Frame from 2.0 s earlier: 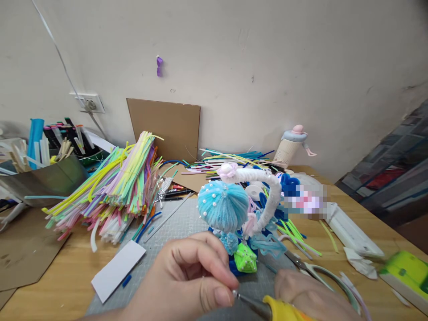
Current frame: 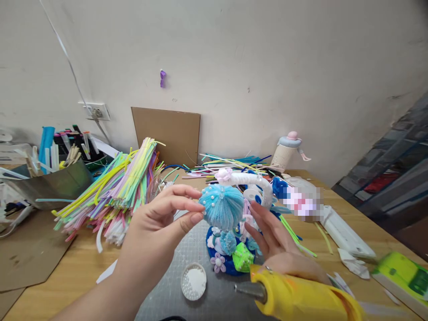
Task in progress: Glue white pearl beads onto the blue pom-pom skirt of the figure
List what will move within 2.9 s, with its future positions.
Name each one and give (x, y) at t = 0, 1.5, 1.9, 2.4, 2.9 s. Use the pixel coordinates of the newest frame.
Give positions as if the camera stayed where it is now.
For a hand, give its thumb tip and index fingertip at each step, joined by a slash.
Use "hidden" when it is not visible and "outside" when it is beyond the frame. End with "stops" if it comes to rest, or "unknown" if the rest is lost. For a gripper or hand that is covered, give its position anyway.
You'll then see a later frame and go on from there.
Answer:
yellow hot glue gun: (304, 299) (278, 302) (277, 304) (273, 303) (271, 302)
white pearl bead: (204, 212) (211, 218) (211, 219) (213, 223) (211, 220)
left hand: (201, 212)/(201, 211) (204, 220)/(211, 220) (205, 220)/(212, 221) (209, 223)/(214, 223) (205, 219)/(209, 223)
right hand: (259, 269)/(248, 226) (238, 277)/(242, 200) (236, 276)/(235, 199) (235, 271)/(236, 199) (235, 271)/(236, 200)

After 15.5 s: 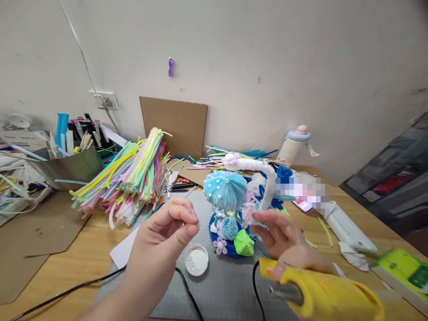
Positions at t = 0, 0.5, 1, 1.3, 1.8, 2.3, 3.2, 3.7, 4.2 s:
yellow hot glue gun: (324, 296) (293, 226) (284, 224) (285, 227) (284, 230) (284, 230) (303, 240) outside (318, 315)
white pearl bead: (198, 224) (221, 215) (221, 213) (221, 212) (220, 210) (218, 211) hidden hidden hidden
left hand: (198, 224)/(195, 226) (211, 214)/(218, 216) (213, 213)/(221, 214) (213, 214)/(219, 213) (213, 212)/(218, 211) (211, 213)/(216, 213) (189, 218)/(192, 218) (196, 256)/(201, 267) (207, 253)/(204, 254)
right hand: (271, 296)/(255, 243) (260, 234)/(256, 179) (253, 236)/(247, 200) (250, 237)/(253, 226) (250, 241)/(254, 231) (249, 239)/(253, 231) (265, 236)/(261, 193) outside (288, 314)/outside

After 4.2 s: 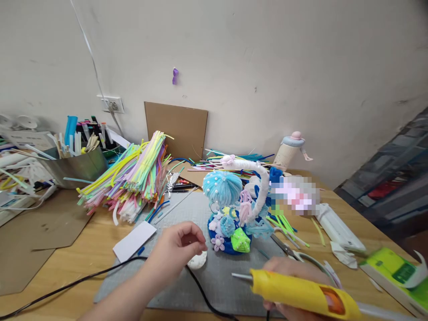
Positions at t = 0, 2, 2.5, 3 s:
yellow hot glue gun: (301, 293) (258, 257) (275, 254) hidden
white pearl bead: (205, 248) (210, 233) (220, 250) hidden
left hand: (206, 246)/(203, 247) (209, 230)/(207, 230) (217, 251)/(220, 252) (236, 257)/(237, 260)
right hand: (275, 292)/(271, 305) (239, 255)/(236, 256) (249, 255)/(250, 251) unknown

